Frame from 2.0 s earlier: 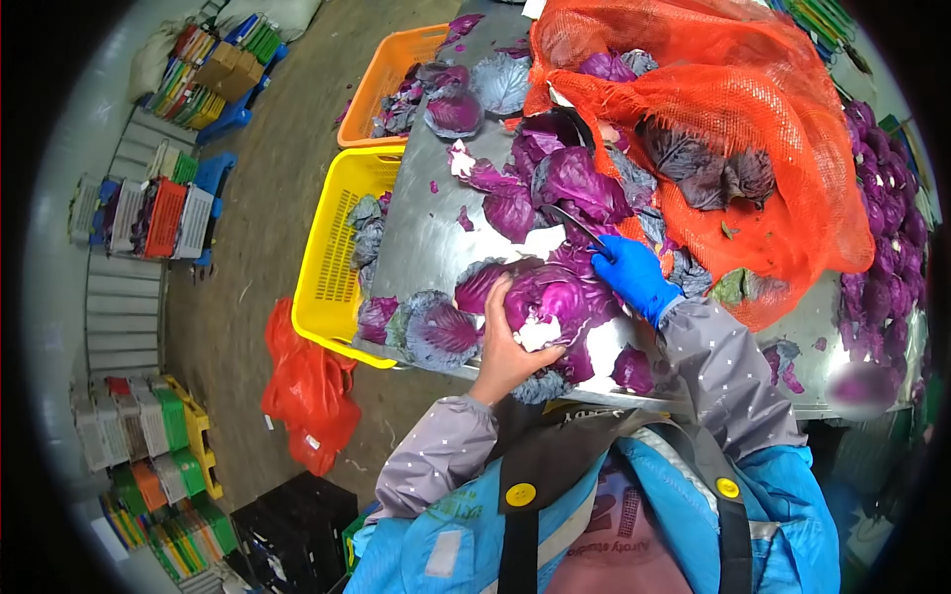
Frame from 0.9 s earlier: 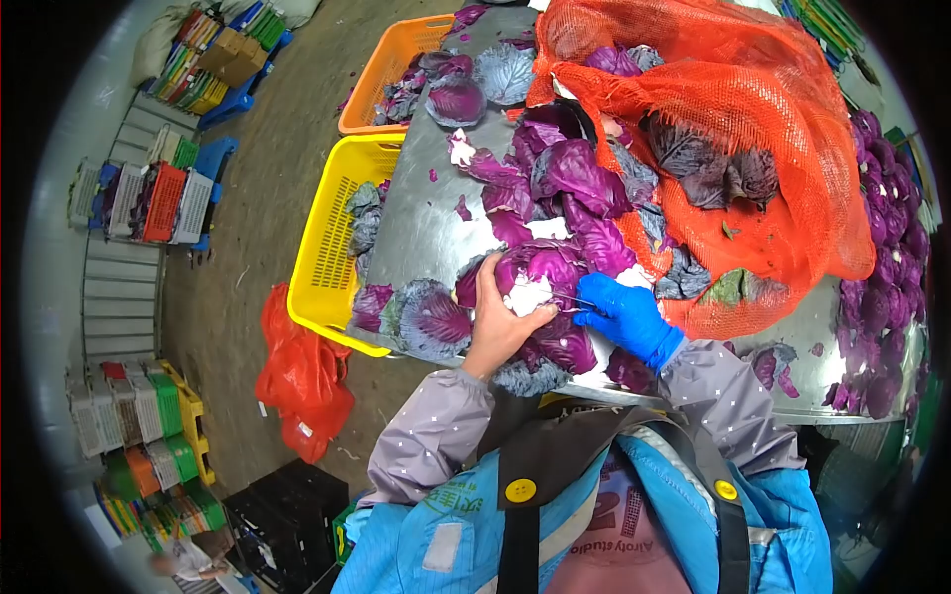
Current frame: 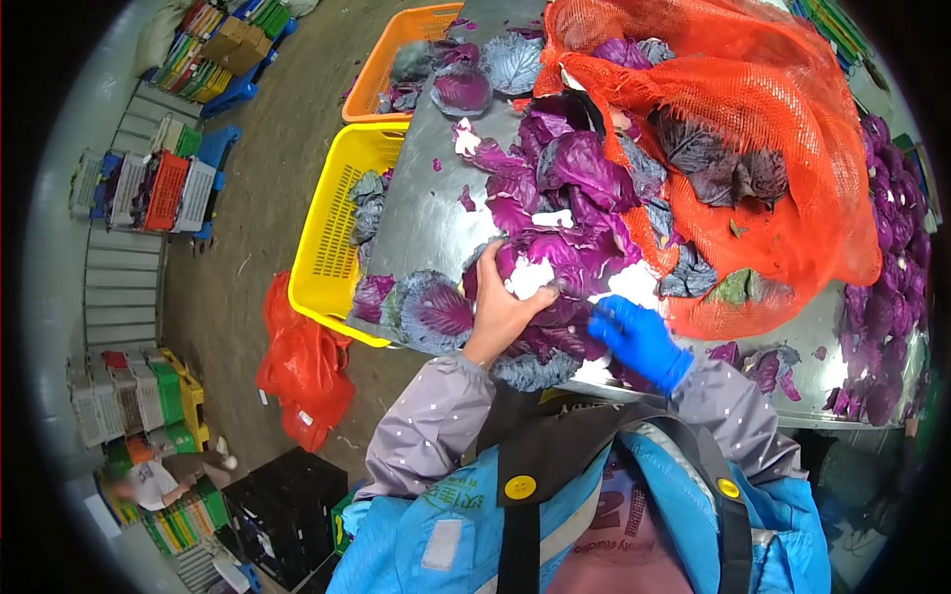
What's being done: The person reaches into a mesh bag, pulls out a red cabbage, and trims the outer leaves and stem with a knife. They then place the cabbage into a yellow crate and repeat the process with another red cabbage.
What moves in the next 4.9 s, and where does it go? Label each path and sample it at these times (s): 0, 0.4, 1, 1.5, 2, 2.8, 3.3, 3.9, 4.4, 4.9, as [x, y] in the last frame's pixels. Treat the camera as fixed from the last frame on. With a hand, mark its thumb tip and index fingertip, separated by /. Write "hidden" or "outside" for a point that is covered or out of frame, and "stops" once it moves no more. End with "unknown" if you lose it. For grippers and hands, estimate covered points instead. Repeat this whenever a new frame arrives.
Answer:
curved trimming knife: [582, 301] [584, 276] [578, 226] [551, 226] [511, 226] [600, 197] [533, 237] [651, 214] [591, 218] [601, 223]
glossy purple cabbage: [535, 273] [536, 273] [537, 281] [526, 285] [529, 295] [486, 286] [509, 285] [514, 285] [546, 242] [573, 243]
left hand: [546, 290]/[498, 241] [548, 292]/[500, 244] [540, 311]/[496, 246] [549, 303]/[493, 240] [559, 318]/[503, 243] [440, 262]/[464, 256] [466, 263]/[485, 255] [465, 267]/[515, 259] [524, 281]/[478, 214] [588, 280]/[549, 196]
right hand: [592, 332]/[591, 309] [583, 307]/[588, 276] [563, 263]/[573, 232] [545, 255]/[555, 250] [514, 260]/[526, 237] [599, 241]/[608, 205] [537, 296]/[533, 240] [608, 277]/[611, 248] [579, 264]/[589, 207] [619, 266]/[613, 222]

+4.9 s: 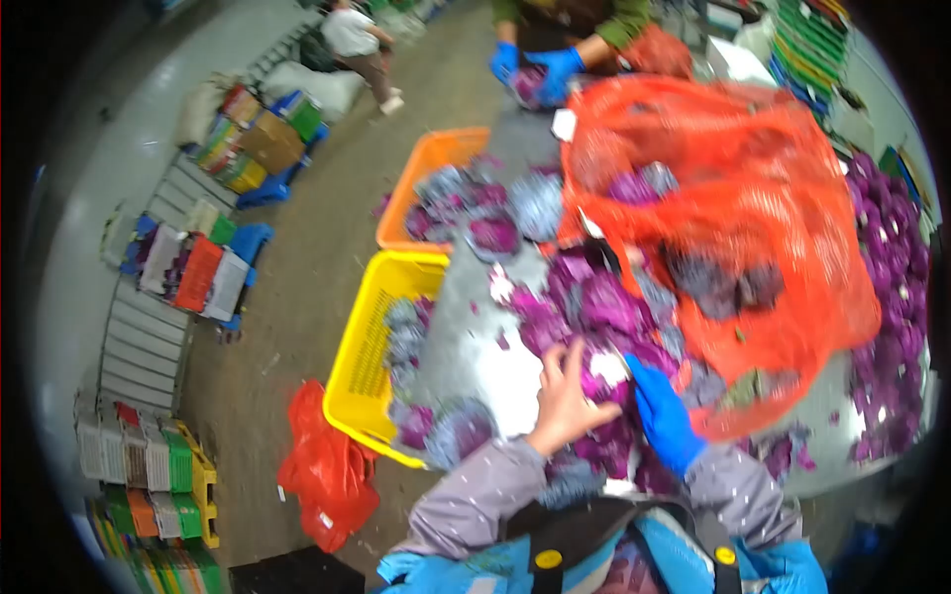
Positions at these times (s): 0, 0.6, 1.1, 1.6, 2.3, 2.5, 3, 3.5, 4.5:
curved trimming knife: [621, 361] [610, 333] [631, 316] [611, 319] [632, 365] [631, 368] [624, 360] [679, 357] [636, 401]
glossy purple cabbage: [597, 380] [603, 363] [601, 398] [588, 396] [580, 403] [591, 406] [578, 395] [567, 390] [595, 416]
left hand: [612, 409]/[576, 340] [630, 389]/[581, 336] [623, 432]/[591, 374] [611, 432]/[575, 372] [606, 437]/[565, 385] [612, 441]/[577, 390] [604, 432]/[561, 378] [581, 431]/[538, 372] [610, 435]/[568, 386]
right hand: [637, 395]/[631, 360] [648, 361]/[619, 327] [632, 350]/[634, 320] [614, 348]/[623, 329] [616, 409]/[631, 392] [626, 409]/[637, 396] [618, 399]/[633, 386] [671, 380]/[671, 388] [664, 407]/[653, 392]

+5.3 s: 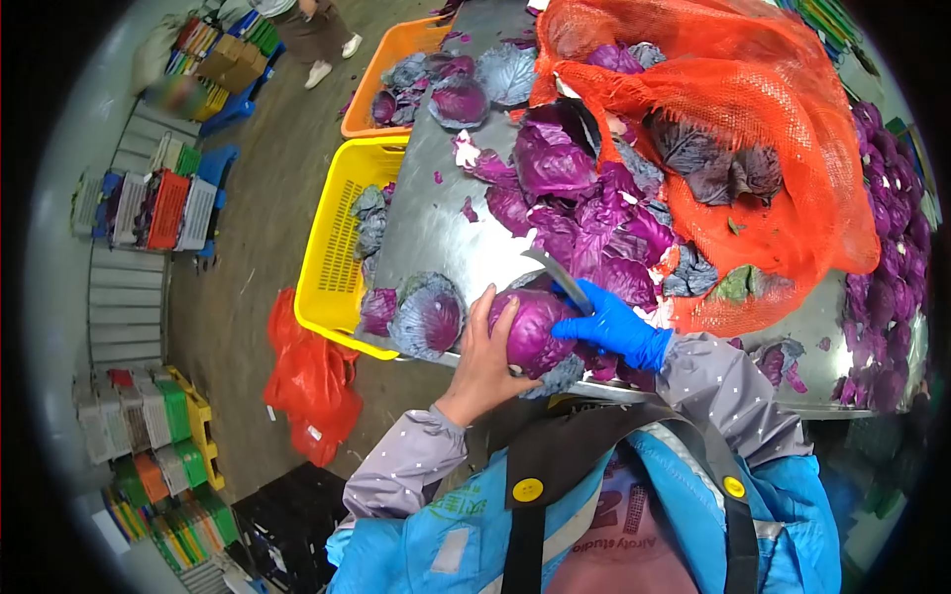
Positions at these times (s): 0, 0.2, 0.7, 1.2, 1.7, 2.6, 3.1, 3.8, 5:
curved trimming knife: [565, 281] [569, 273] [560, 249] [630, 241] [754, 288] [761, 248] [749, 219] [739, 192] [618, 257]
glossy purple cabbage: [532, 330] [529, 310] [486, 294] [531, 273] [662, 285] [866, 203] [866, 203] [866, 203] hidden
red cabbage with blue-grey outer leaves: [696, 162] [696, 162] [696, 162] [696, 162] [696, 162] [696, 162] [695, 157] [680, 229] [589, 263]
left hand: [531, 374]/[516, 301] [533, 350]/[494, 278] [484, 310]/[526, 282] [510, 283]/[578, 274] [719, 288]/[708, 262] [604, 162]/[619, 137] [725, 118]/[692, 114] [684, 247]/[663, 206] [601, 266]/[564, 220]
right hand: [554, 327]/[553, 284] [559, 300]/[553, 288] [547, 303]/[537, 265] [598, 300]/[600, 242] [760, 312]/[731, 293] [757, 282]/[750, 260] [744, 257]/[740, 233] [737, 217]/[729, 202] [646, 295]/[641, 273]

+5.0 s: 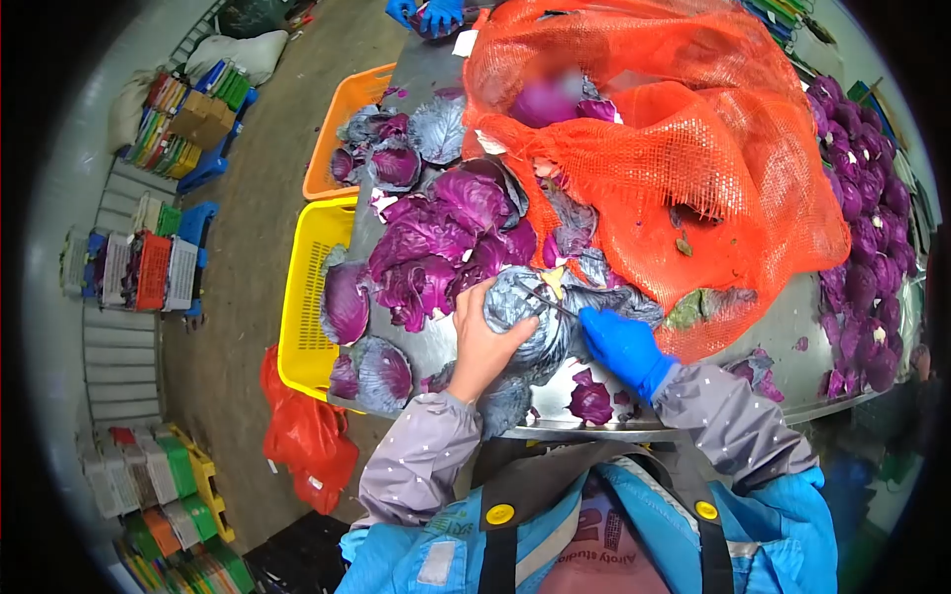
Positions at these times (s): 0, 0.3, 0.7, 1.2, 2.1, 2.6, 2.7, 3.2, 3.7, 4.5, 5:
curved trimming knife: [556, 306] [559, 275] [533, 210] [546, 261] [555, 293] [500, 324] [493, 319] [544, 258] [604, 306] [518, 281] [561, 293]
red cabbage with blue-grey outer leaves: [528, 316] [547, 318] [505, 341] [527, 326] [506, 350] [501, 349] [501, 346] [521, 361] [494, 349] [523, 345] [532, 334]
left hand: [532, 323]/[493, 281] [556, 340]/[519, 289] [432, 348]/[419, 329] [564, 362]/[514, 297] [514, 390]/[457, 335] [531, 368]/[467, 324] [534, 367]/[470, 321] [533, 394]/[495, 334] [511, 376]/[448, 328] [553, 363]/[510, 312] [557, 363]/[513, 312]
right hand: [588, 340]/[581, 319] [580, 304]/[580, 295] [562, 242]/[550, 210] [559, 295]/[547, 276] [557, 317]/[557, 289] [543, 349]/[512, 317] [538, 340]/[505, 309] [548, 282]/[551, 266] [600, 346]/[597, 338] [557, 306]/[526, 280] [579, 324]/[567, 290]

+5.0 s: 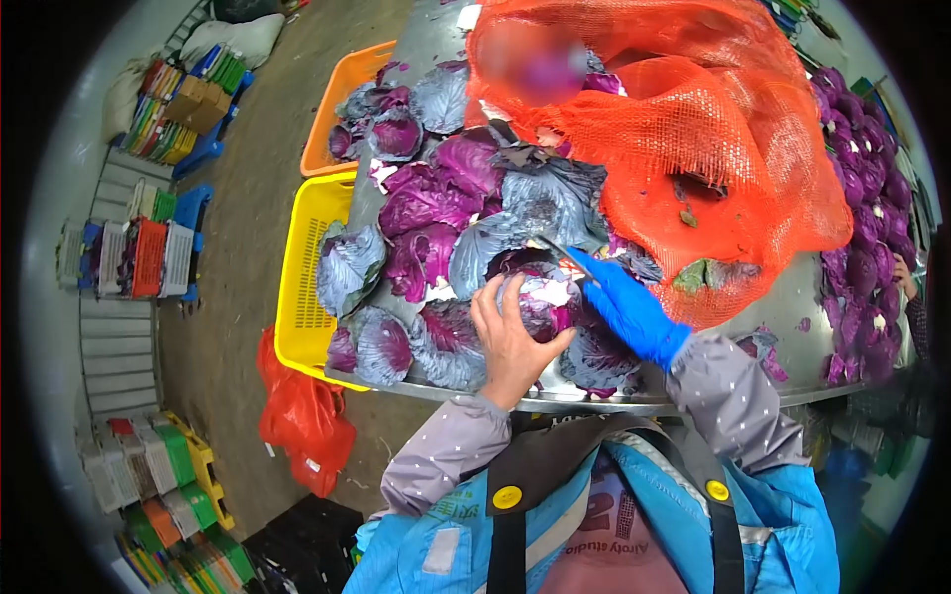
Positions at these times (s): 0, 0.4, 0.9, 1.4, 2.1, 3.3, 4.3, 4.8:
curved trimming knife: [568, 258] [561, 267] [562, 248] [574, 280] [523, 300] [563, 285] [517, 253] [509, 276]
red cabbage with blue-grey outer leaves: [538, 301] [543, 300] [552, 295] [515, 316] [516, 320] [503, 316] [522, 315] [513, 325]
left hand: [563, 331]/[519, 277] [576, 324]/[533, 274] [583, 317]/[545, 268] [522, 345]/[466, 300] [539, 331]/[479, 284] [521, 346]/[457, 301] [537, 339]/[479, 296] [530, 359]/[469, 307]
right hand: [586, 291]/[574, 256] [584, 310]/[576, 271] [580, 272]/[571, 243] [583, 318]/[581, 300] [576, 328]/[535, 295] [577, 309]/[576, 297] [536, 281]/[532, 255] [509, 313]/[501, 267]

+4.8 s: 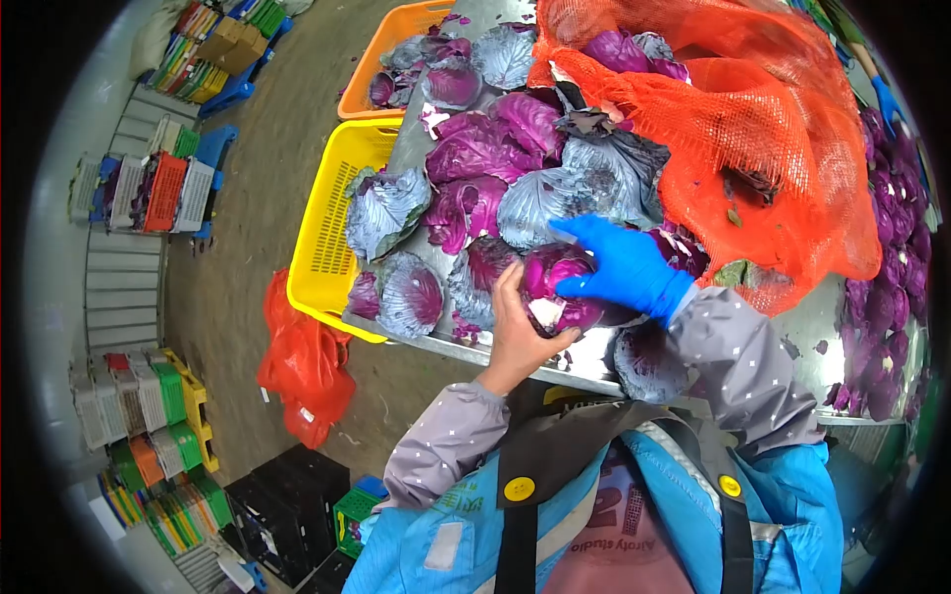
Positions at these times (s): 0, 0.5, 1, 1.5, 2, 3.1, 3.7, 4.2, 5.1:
curved trimming knife: [568, 238] [589, 200] [602, 241] [596, 240] [587, 243] [595, 199] [538, 307] [521, 316] [540, 250]
red cabbage with blue-grey outer leaves: [562, 290] [563, 302] [560, 305] [553, 303] [555, 302] [545, 322] [536, 316] [525, 309] [521, 313]
left hand: [571, 328]/[517, 265] [570, 349]/[528, 280] [560, 350]/[518, 276] [559, 344]/[508, 272] [558, 346]/[515, 272] [559, 352]/[533, 285] [548, 347]/[522, 266] [540, 345]/[516, 260] [520, 339]/[502, 268]
right hand: [562, 275]/[560, 227] [588, 244]/[593, 211] [616, 271]/[616, 261] [600, 280]/[606, 264] [600, 259]/[607, 253] [582, 238]/[583, 239] [568, 305]/[554, 274] [549, 325]/[537, 281] [539, 290]/[546, 243]

